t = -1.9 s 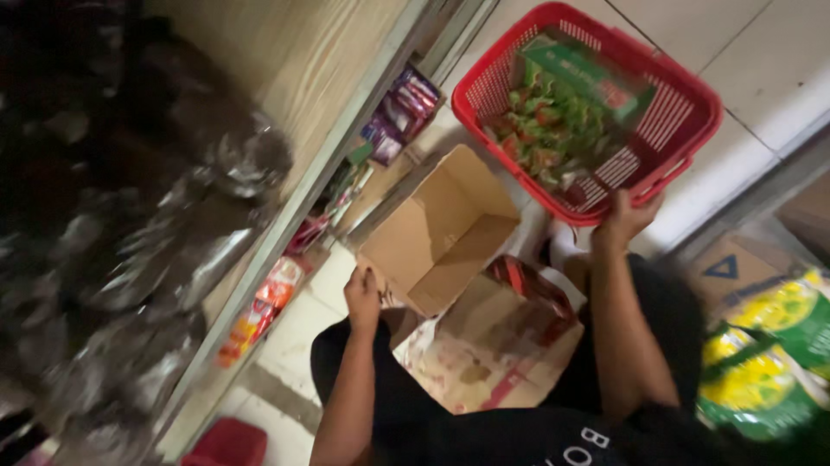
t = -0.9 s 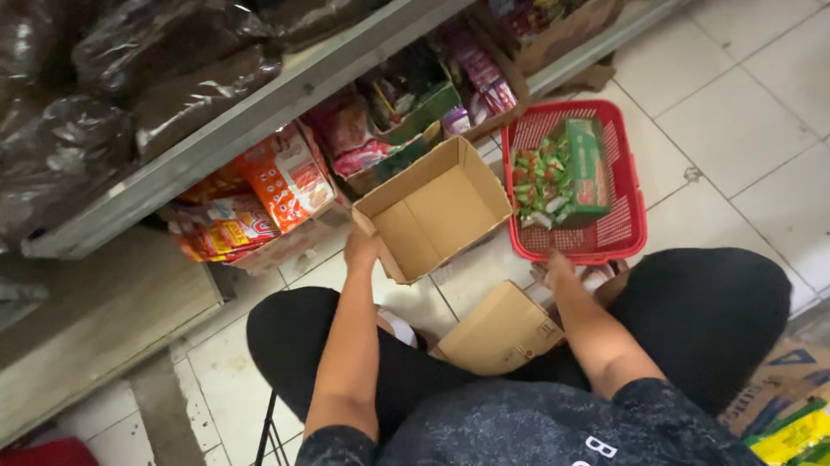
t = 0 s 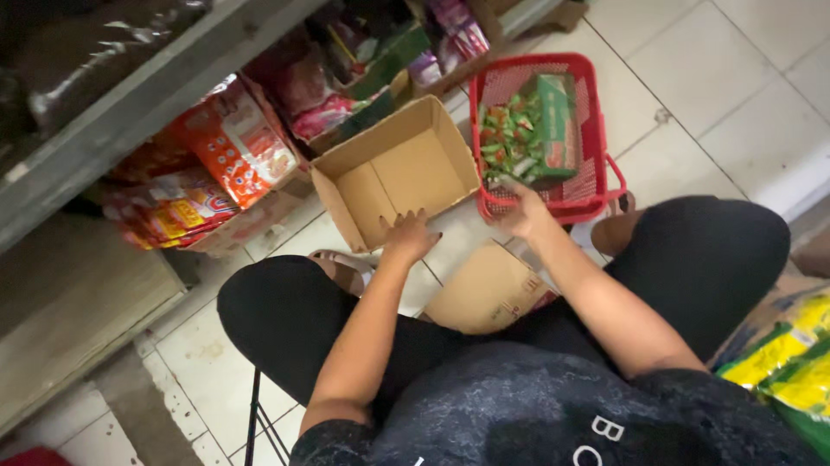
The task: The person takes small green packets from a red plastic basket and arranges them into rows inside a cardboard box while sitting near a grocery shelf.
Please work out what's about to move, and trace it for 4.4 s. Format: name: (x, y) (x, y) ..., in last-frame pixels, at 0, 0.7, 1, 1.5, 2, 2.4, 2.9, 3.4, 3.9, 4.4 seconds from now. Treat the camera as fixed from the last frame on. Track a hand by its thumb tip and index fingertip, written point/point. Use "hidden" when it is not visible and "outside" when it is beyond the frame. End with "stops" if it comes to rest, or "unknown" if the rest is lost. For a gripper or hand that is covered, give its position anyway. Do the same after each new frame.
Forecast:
open brown cardboard box: (396, 175) (390, 160) (387, 151) stops
green cardboard carton: (555, 126) (556, 111) (557, 115) (556, 98) (571, 89) (578, 86) (580, 94) (686, 52) (599, 26) (568, 30)
left hand: (440, 238)/(422, 211) (458, 235)/(440, 196) (464, 234)/(446, 192) (485, 230)/(477, 184) (477, 231)/(457, 183) (473, 231)/(454, 183) (473, 236)/(453, 189) (477, 235)/(455, 189) (483, 233)/(460, 185) (485, 226)/(460, 178)
right hand: (505, 179)/(487, 183) (536, 158)/(575, 127) (532, 157)/(581, 130) (543, 103)/(574, 71) (554, 140)/(571, 93) (565, 143)/(578, 104) (594, 110)/(625, 71) (700, 71)/(667, 74) (622, 75)/(615, 82) (586, 87)/(582, 87)

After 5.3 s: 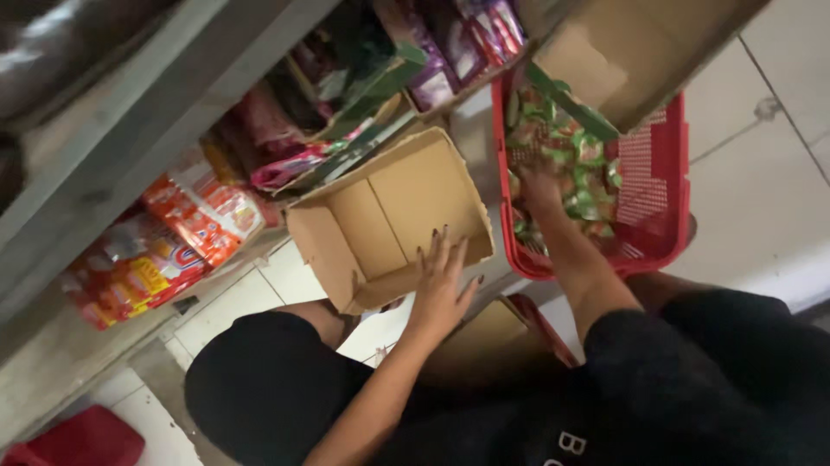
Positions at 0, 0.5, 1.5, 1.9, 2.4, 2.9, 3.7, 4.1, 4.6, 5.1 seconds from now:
bunch of green packets: hidden (541, 170) (381, 233) (344, 221) (246, 251) (246, 235) (269, 217) (323, 226) (280, 227) (282, 227)
small green packet: hidden hidden (421, 187) (391, 183) (397, 148) (414, 179) hidden hidden hidden hidden
small green packet: hidden hidden hidden hidden hidden hidden hidden (353, 185) (429, 200) (440, 198)
left hand: (478, 277)/(464, 235) (489, 291)/(486, 252) (374, 233)/(388, 220) (349, 215)/(357, 193) (240, 269)/(237, 239) (247, 246)/(240, 217) (270, 226)/(256, 195) (327, 230)/(319, 200) (285, 227)/(269, 202) (286, 234)/(274, 206)
right hand: (510, 202)/(512, 159) (543, 192)/(554, 153) (403, 212)/(400, 191) (383, 212)/(357, 178) (388, 197)/(386, 161) (401, 175)/(406, 164) (387, 169)/(382, 160) (350, 190)/(349, 170) (436, 226)/(429, 207) (439, 219)/(434, 188)

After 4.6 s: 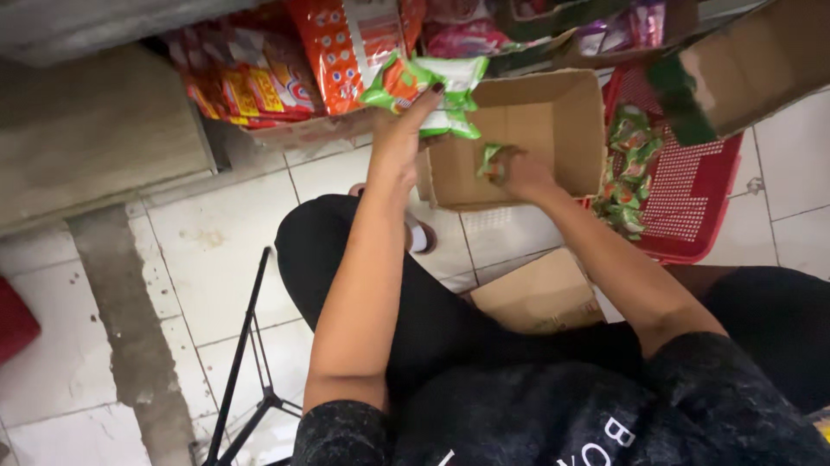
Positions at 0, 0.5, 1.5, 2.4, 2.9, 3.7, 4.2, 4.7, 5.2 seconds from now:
bunch of green packets: (425, 96) (440, 91) (471, 111) (502, 162) (398, 119) (421, 113) (470, 137) (490, 143) (499, 156)
small green packet: (493, 162) (494, 166) hidden (440, 132) stops
small green packet: hidden hidden (516, 97) (540, 126) (465, 126) (450, 141) hidden hidden hidden
left hand: (438, 94)/(423, 71) (448, 96)/(437, 71) (485, 110)/(479, 90) (503, 166)/(497, 152) (400, 86)/(383, 57) (434, 93)/(416, 66) (466, 149)/(465, 109) (488, 140)/(479, 132) (500, 148)/(492, 134)
right hand: (495, 184)/(493, 166) (494, 183)/(495, 156) (523, 113)/(520, 87) (522, 159)/(519, 98) (463, 146)/(466, 119) (443, 166)/(461, 128) (606, 155)/(606, 137) (585, 233)/(604, 208) (597, 238)/(600, 214)

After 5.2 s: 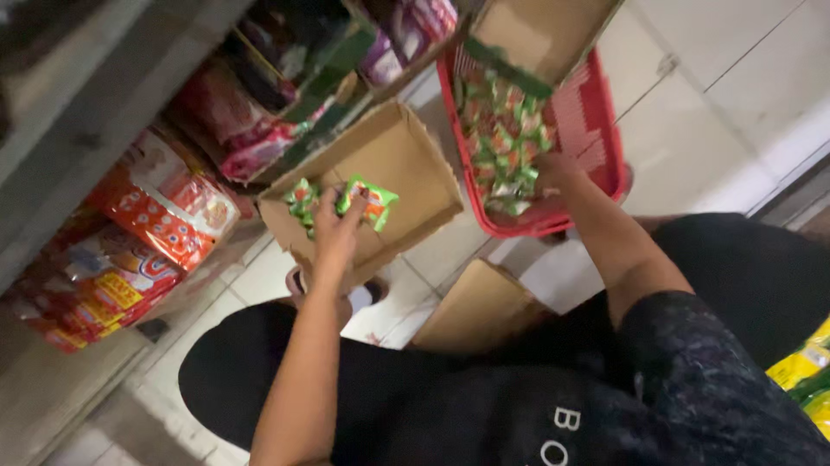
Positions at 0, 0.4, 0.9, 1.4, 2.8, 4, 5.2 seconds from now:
bunch of green packets: (367, 202) (393, 210) (356, 228) (353, 199) (399, 209) (229, 223) (205, 231)
few small green packets: hidden (454, 168) (337, 219) (344, 198) (406, 180) (363, 216) hidden
left hand: (360, 197)/(352, 185) (379, 201)/(381, 183) (317, 208)/(342, 182) (331, 198)/(342, 173) (387, 201)/(391, 192) (230, 216)/(209, 195) (211, 231)/(191, 212)
right hand: (533, 192)/(527, 166) (477, 184)/(457, 151) (394, 244)/(339, 235) (382, 195)/(361, 134) (421, 187)/(407, 158) (375, 228)/(377, 196) (326, 238)/(321, 209)

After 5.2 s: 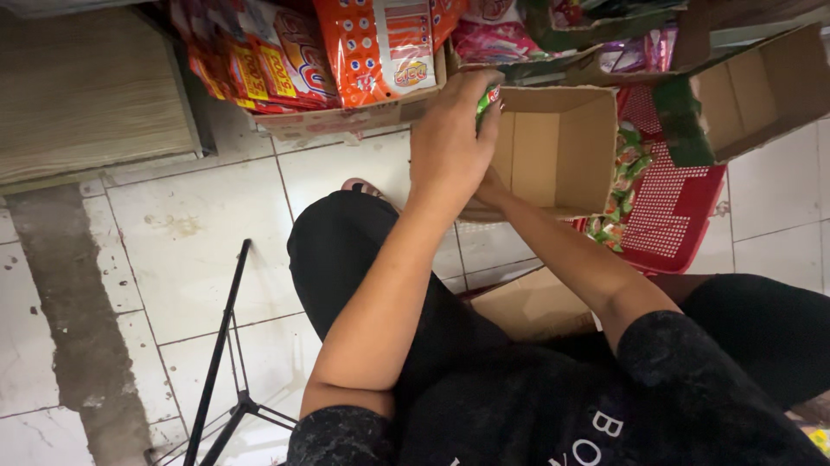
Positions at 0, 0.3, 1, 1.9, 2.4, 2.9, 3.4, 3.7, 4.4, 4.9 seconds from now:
bunch of green packets: (488, 101) (488, 104) (490, 113) (551, 180) (562, 195) (571, 216) (573, 215) (571, 214) (575, 228) (595, 228)
few small green packets: hidden hidden (465, 174) (454, 184) (447, 190) stops
left hand: (494, 105)/(495, 74) (494, 109)/(495, 77) (503, 115)/(499, 85) (560, 181)/(566, 156) (567, 198)/(575, 174) (570, 217)/(583, 197) (570, 216)/(584, 195) (571, 210)/(585, 186) (556, 203)/(567, 192) (591, 221)/(592, 203)
right hand: (442, 177)/(447, 148) (446, 175)/(453, 163) (454, 188)/(462, 156) (617, 229)/(625, 213) (580, 244)/(606, 224) (559, 235)/(578, 217) (575, 236)/(574, 228) (611, 213)/(616, 207) (606, 245)/(607, 227) (615, 246)/(625, 217)

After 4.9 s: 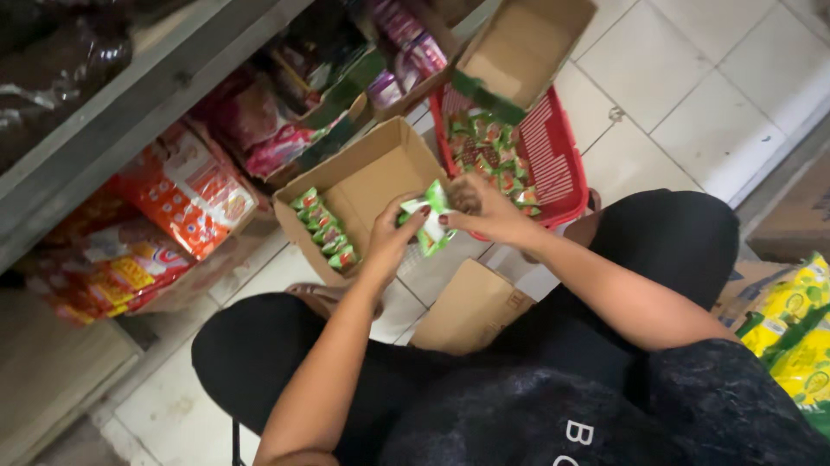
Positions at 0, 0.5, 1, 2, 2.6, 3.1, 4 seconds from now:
bunch of green packets: (431, 217) (439, 222) (437, 206) (435, 205) (424, 201) (428, 201) (436, 207)
left hand: (424, 215)/(424, 198) (431, 213)/(434, 200) (428, 210)/(422, 201) (413, 205)/(414, 184) (395, 189)/(407, 180) (424, 210)/(415, 180) (435, 218)/(429, 188)
right hand: (447, 224)/(447, 196) (449, 223)/(444, 196) (449, 219)/(446, 193) (448, 213)/(439, 189) (438, 216)/(427, 184) (435, 215)/(434, 178) (445, 226)/(445, 195)

